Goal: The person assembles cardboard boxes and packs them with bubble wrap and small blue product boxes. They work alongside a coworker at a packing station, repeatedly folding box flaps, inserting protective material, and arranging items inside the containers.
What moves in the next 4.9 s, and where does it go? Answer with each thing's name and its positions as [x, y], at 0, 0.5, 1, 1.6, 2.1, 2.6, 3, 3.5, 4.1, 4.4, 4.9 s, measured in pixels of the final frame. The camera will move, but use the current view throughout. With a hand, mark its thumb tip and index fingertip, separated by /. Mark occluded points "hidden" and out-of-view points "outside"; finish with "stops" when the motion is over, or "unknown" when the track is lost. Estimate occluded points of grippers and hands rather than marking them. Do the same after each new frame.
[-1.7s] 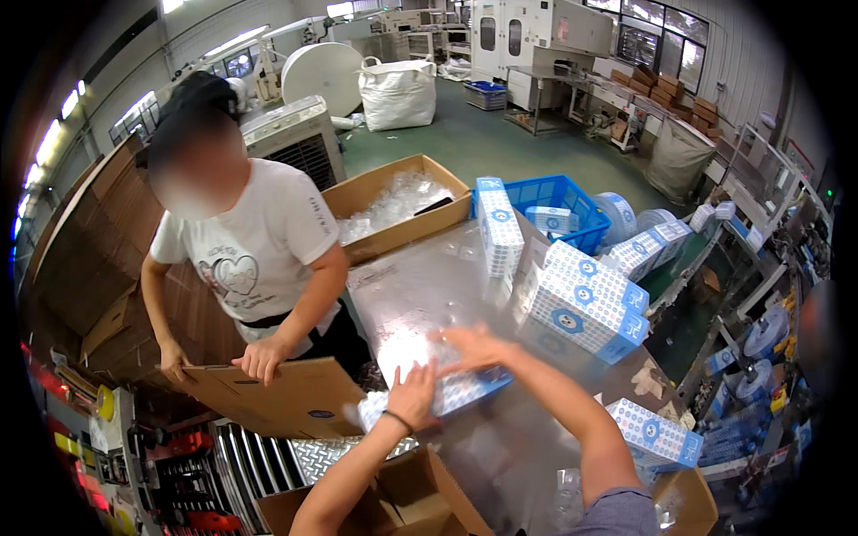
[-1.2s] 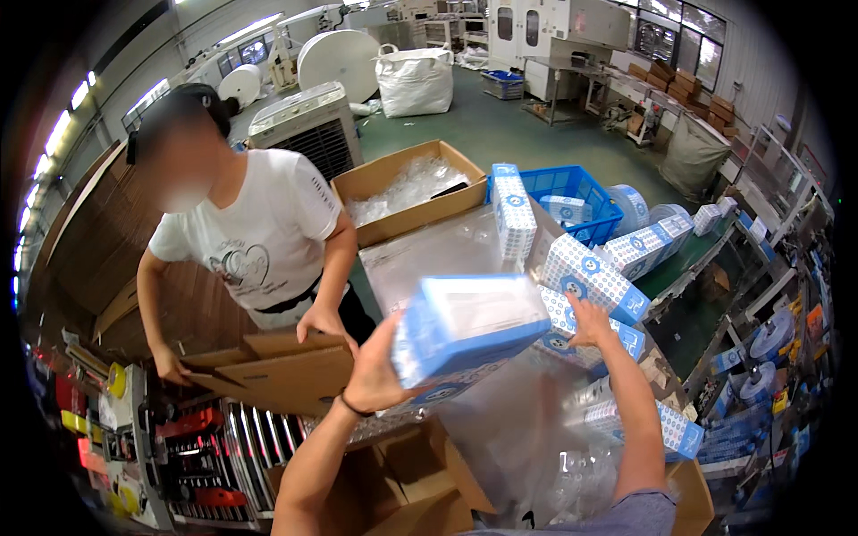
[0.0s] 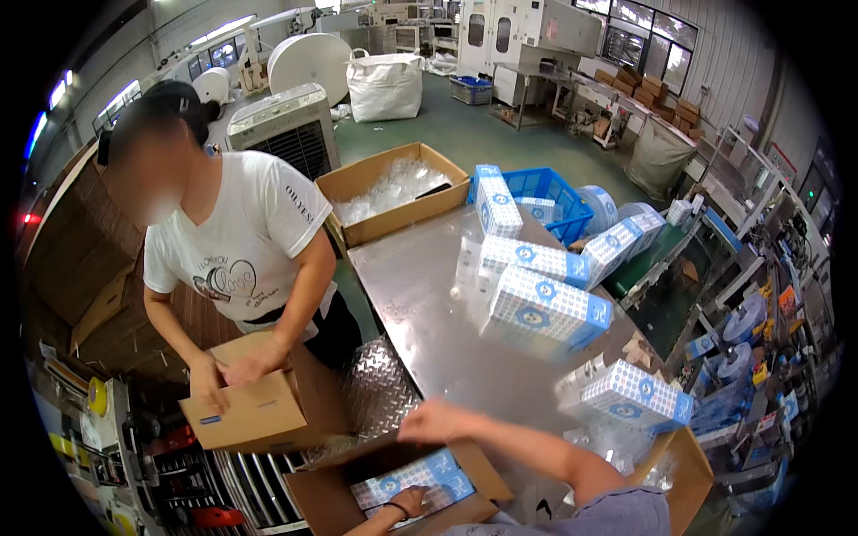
blue and white tissue pack: [413, 485] [511, 480] [511, 480] hidden hidden hidden hidden hidden hidden hidden hidden
blue and white tissue pack: [550, 308] [507, 389] [542, 394] [420, 514] [438, 526] [429, 509] stops
blue and white tissue pack: [534, 261] [534, 261] [576, 332] [485, 357] [396, 468] stops
small clear plastic hook: hidden hidden hidden hidden hidden hidden hidden [571, 448] [563, 408] [477, 397] hidden
left hand: [433, 505]/[429, 490] [509, 409]/[519, 357] [478, 425]/[484, 373] [429, 517]/[434, 498] [413, 505]/[406, 487] [394, 471]/[395, 467] [554, 458]/[565, 432] [563, 467]/[569, 457] [556, 412]/[554, 412] [482, 418]/[475, 420] [397, 488]/[395, 471]
right hand: [406, 438]/[405, 435] [539, 391]/[527, 361] [548, 361]/[532, 332] [527, 417]/[520, 353] [397, 465]/[367, 468] [483, 436]/[479, 429] [598, 430]/[604, 421] [580, 436]/[585, 439] [599, 411]/[593, 426] [499, 444]/[498, 449] [467, 358]/[468, 352]

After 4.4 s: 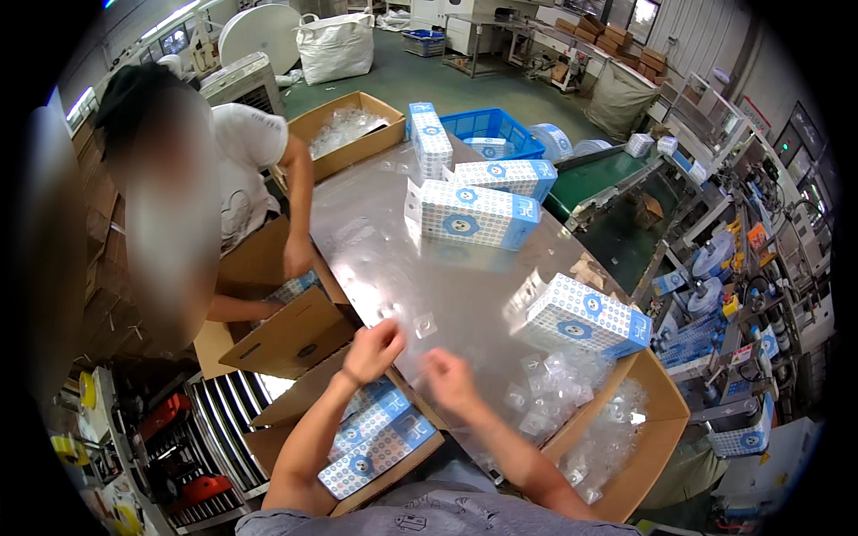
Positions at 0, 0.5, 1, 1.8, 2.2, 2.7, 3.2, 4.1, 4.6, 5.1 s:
blue and white tissue pack: hidden hidden [597, 143] [597, 143] [597, 143] [477, 185] [410, 243] [352, 291] [327, 374] [369, 453]
blue and white tissue pack: hidden hidden hidden [634, 142] [634, 142] [634, 142] [634, 142] [512, 191] [453, 248] [308, 357]
left hand: [401, 335]/[395, 338] [347, 427]/[343, 410] [388, 432]/[385, 427] [395, 442]/[385, 418] [394, 446]/[383, 429] [386, 426]/[387, 416] [441, 303]/[422, 254] [302, 321]/[299, 305] [328, 431]/[292, 388] [368, 452]/[354, 420]
right hand: [421, 360]/[422, 367] [389, 283]/[390, 277] [379, 341]/[376, 324] [582, 320]/[609, 286] [584, 258]/[594, 249] [504, 189]/[488, 159] [461, 294]/[438, 257] [513, 185]/[501, 168] [465, 230]/[468, 219] [368, 383]/[335, 334]

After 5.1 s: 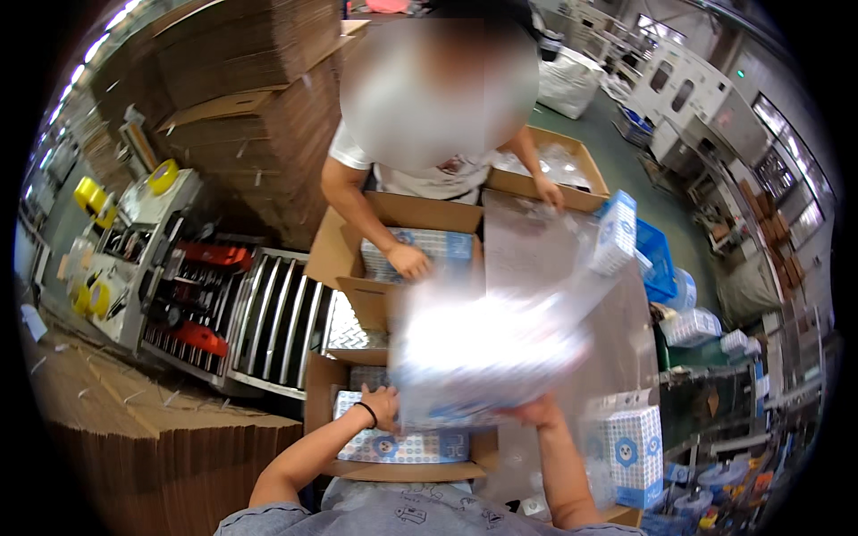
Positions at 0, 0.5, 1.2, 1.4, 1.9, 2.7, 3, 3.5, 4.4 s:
brown cardboard box: [399, 422] [389, 416] [399, 413] [396, 415] [376, 409] [196, 269] [189, 259] [168, 297] hidden
blue and white tissue pack: [485, 355] [400, 379] [400, 379] [400, 379] hidden hidden hidden hidden hidden
left hand: [397, 436]/[406, 403] [308, 415]/[311, 394] [422, 436]/[436, 415] [405, 486]/[419, 456] [346, 386]/[344, 366] [232, 288]/[225, 269] [225, 280]/[217, 264] [244, 372]/[246, 366] unknown
right hand: [499, 403]/[511, 351] [474, 384]/[473, 371] [462, 421]/[445, 403] [465, 414]/[452, 401] [466, 406]/[473, 398] [278, 278]/[289, 271] [253, 272]/[266, 264] [365, 401]/[363, 391] [380, 394]/[380, 389]

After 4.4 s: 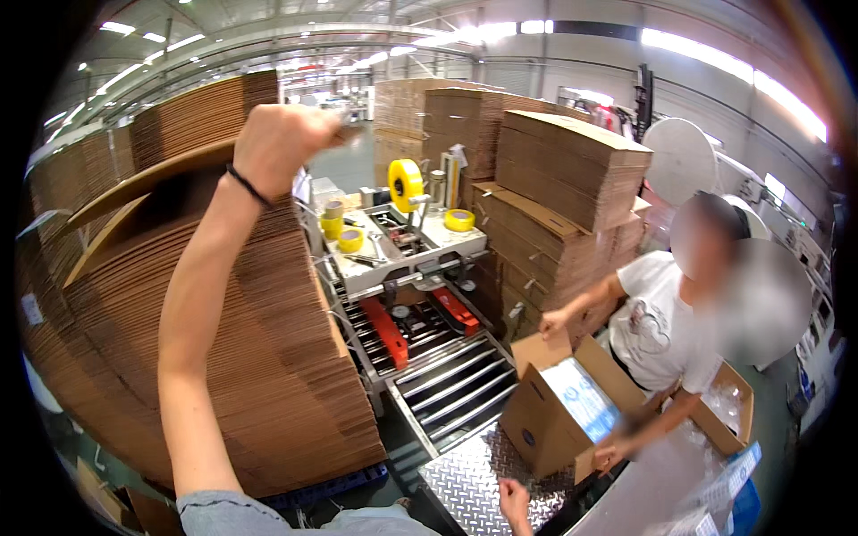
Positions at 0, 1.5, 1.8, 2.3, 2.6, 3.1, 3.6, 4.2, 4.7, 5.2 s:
brown cardboard box: [188, 167] [554, 492] [534, 504] [512, 465] [495, 443] [539, 497] [529, 501] stops
blue and white tissue pack: hidden [688, 504] [688, 504] [688, 504] [688, 504] [688, 504] [691, 504] [638, 516] [615, 533] [508, 531]
blue and white tissue pack: hidden outside outside outside outside outside outside outside outside [518, 468]
left hand: [352, 134]/[334, 129] [532, 444]/[539, 434] [517, 508]/[528, 498] [493, 444]/[515, 431] [447, 371]/[460, 385] [495, 454]/[507, 442] [519, 439]/[531, 414] [627, 526]/[655, 522] [611, 502]/[641, 479] [461, 524]/[470, 517]
right hand: [507, 485]/[508, 483] outside [554, 525]/[583, 503] [608, 522]/[596, 512] [526, 505]/[530, 499] [525, 499]/[528, 501] [677, 523]/[704, 500] outside outside/[707, 534] [536, 492]/[560, 465]

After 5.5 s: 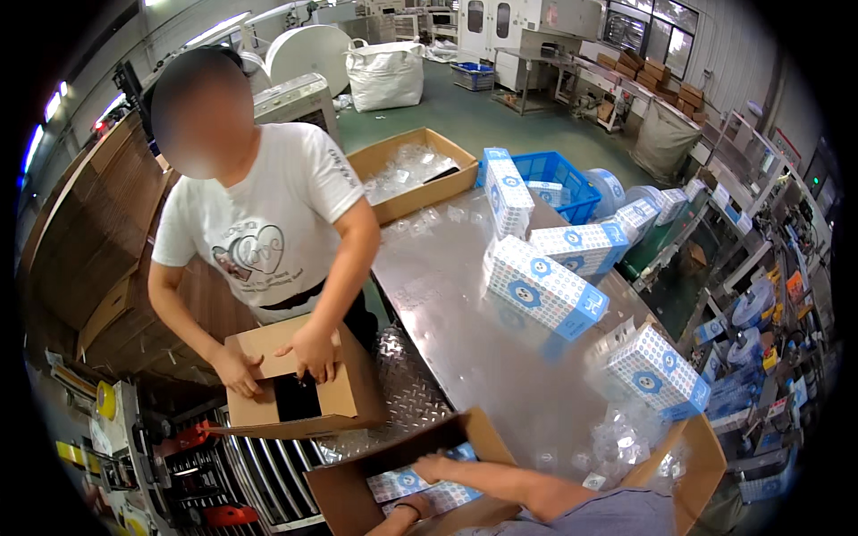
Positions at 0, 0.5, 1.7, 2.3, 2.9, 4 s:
blue and white tissue pack: [436, 500] [467, 486] hidden hidden hidden hidden
blue and white tissue pack: [547, 288] [519, 315] [418, 514] [450, 515] [437, 504] [437, 504]
blue and white tissue pack: [579, 247] [579, 247] [532, 315] [404, 461] stops
left hand: [439, 510]/[430, 503] [500, 400]/[505, 361] [414, 523]/[407, 499] [424, 497]/[412, 485] [489, 452]/[490, 443] [573, 429]/[574, 411]
right hand: [425, 476]/[417, 472] [531, 335]/[524, 294] [563, 351]/[565, 290] [408, 463]/[383, 467] [594, 414]/[591, 407] [608, 465]/[611, 457]

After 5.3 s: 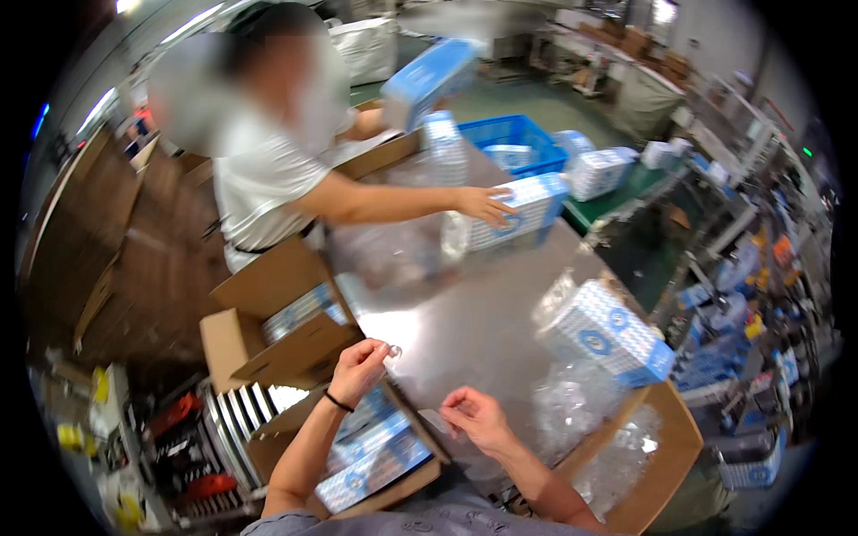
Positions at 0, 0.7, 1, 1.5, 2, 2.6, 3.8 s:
blue and white tissue pack: [601, 172] [601, 172] [601, 172] [506, 212] [441, 298] [345, 368] [342, 490]
blue and white tissue pack: [658, 154] [658, 154] [658, 154] [658, 154] [658, 154] [455, 257] [326, 425]
left hand: [390, 348]/[398, 355] [353, 450]/[343, 432] [413, 470]/[406, 426] [413, 478]/[415, 456] [456, 336]/[441, 282] [317, 378]/[316, 348] [281, 490]/[269, 471]
right hand: [449, 409]/[451, 406] [389, 391]/[382, 385] [450, 356]/[446, 351] [529, 212]/[515, 180] [494, 257]/[483, 235] [456, 279]/[446, 230] [364, 392]/[358, 381]

